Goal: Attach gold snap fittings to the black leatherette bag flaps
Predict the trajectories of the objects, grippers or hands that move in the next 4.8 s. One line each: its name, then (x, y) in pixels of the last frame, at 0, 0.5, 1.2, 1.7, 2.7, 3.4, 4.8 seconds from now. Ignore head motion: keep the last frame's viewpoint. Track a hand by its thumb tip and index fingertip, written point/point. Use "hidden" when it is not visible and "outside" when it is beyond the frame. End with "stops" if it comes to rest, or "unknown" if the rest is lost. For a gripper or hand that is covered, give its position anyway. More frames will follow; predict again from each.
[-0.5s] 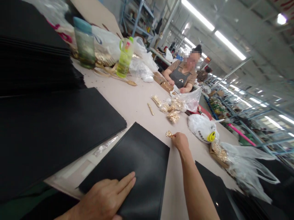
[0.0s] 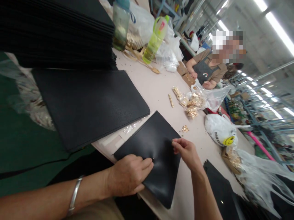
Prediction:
black leatherette flap: (152, 154) (152, 150) (153, 149) (159, 157) outside outside hidden
gold snap cap: (173, 144) (153, 159) (154, 158) (152, 157) hidden hidden hidden
left hand: (143, 186)/(153, 167) (144, 186)/(153, 167) (144, 188)/(152, 168) (135, 176)/(151, 171) (147, 175)/(156, 148) (129, 176)/(143, 147) (137, 157)/(141, 153)
right hand: (173, 141)/(172, 142) (156, 158)/(153, 161) (155, 158)/(155, 159) (165, 133)/(171, 125) unknown

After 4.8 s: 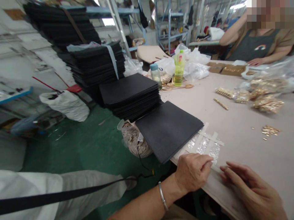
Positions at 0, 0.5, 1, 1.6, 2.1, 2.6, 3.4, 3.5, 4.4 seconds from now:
black leatherette flap: (169, 128) (169, 128) (169, 128) (169, 128) (169, 128) (169, 128) (163, 128) (163, 128) (209, 177)
left hand: (211, 164)/(213, 160) (211, 165)/(213, 162) (212, 165)/(214, 161) (211, 166)/(213, 163) (211, 165)/(213, 163) (208, 182)/(214, 182) (157, 155)/(162, 159) (158, 154)/(164, 161) (183, 162)/(186, 172)
right hand: (225, 170)/(224, 165) (224, 170)/(223, 166) (224, 170)/(223, 167) (224, 172)/(222, 169) (223, 172)/(222, 169) (222, 170)/(221, 169) (179, 147)/(178, 146) (177, 147)/(177, 146) (238, 196)/(235, 197)

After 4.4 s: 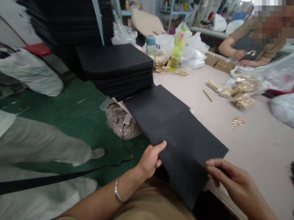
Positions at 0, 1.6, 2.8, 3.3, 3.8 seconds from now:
black leatherette flap: (188, 153) (221, 157) (211, 152) stops
gold snap cap: hidden hidden (235, 122) (227, 153) (209, 160)
left hand: (168, 141)/(168, 150) (199, 174)/(212, 160) (199, 185)/(209, 163) (199, 183)/(210, 164) (199, 183)/(209, 166)

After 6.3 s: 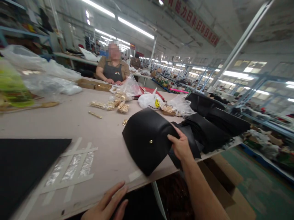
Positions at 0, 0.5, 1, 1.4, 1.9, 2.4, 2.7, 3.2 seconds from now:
black leatherette flap: (148, 139) (178, 141) (179, 139) (178, 145) stops
black leatherette flap: (25, 171) (25, 171) (25, 171) (25, 171) (25, 171) (25, 171) outside outside
gold snap cap: (151, 142) (179, 140) (178, 139) (178, 144) (180, 143) stops
handful of gold snap studs: hidden hidden hidden (92, 192) (96, 190) outside hidden hidden
right hand: (168, 136)/(170, 125) (182, 136)/(188, 129) (163, 143)/(164, 133) (162, 146)/(165, 137) (125, 171)/(121, 163) (59, 213)/(50, 219) outside outside

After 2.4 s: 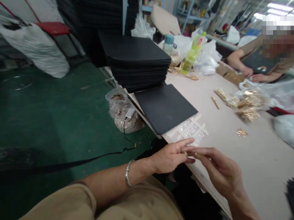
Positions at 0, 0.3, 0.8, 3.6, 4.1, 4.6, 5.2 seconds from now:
black leatherette flap: (165, 107) (162, 108) (169, 119) (220, 158) (219, 156) (224, 168) (216, 161)
left hand: (193, 160)/(197, 139) (155, 129)/(154, 126) (150, 123)/(144, 122) (213, 184)/(209, 177) (199, 171)/(217, 164) (202, 181)/(214, 167) (201, 186)/(215, 168)
right hand: (198, 156)/(193, 153) (173, 110)/(171, 109) (170, 119)/(168, 120) unknown

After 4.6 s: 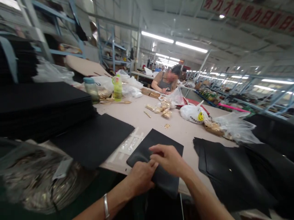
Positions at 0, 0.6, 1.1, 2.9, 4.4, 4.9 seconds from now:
black leatherette flap: (158, 159) (157, 158) (161, 156) (154, 148) (155, 157) (160, 161)
gold snap cap: hidden hidden (164, 126) hidden (155, 163) (160, 163)
left hand: (153, 183)/(157, 163) (153, 188)/(158, 164) (157, 173)/(161, 163) (162, 185)/(159, 174) (152, 190)/(152, 180) (137, 183)/(140, 181)
right hand: (154, 156)/(149, 150) (162, 127)/(161, 127) (164, 126)/(164, 127) unknown

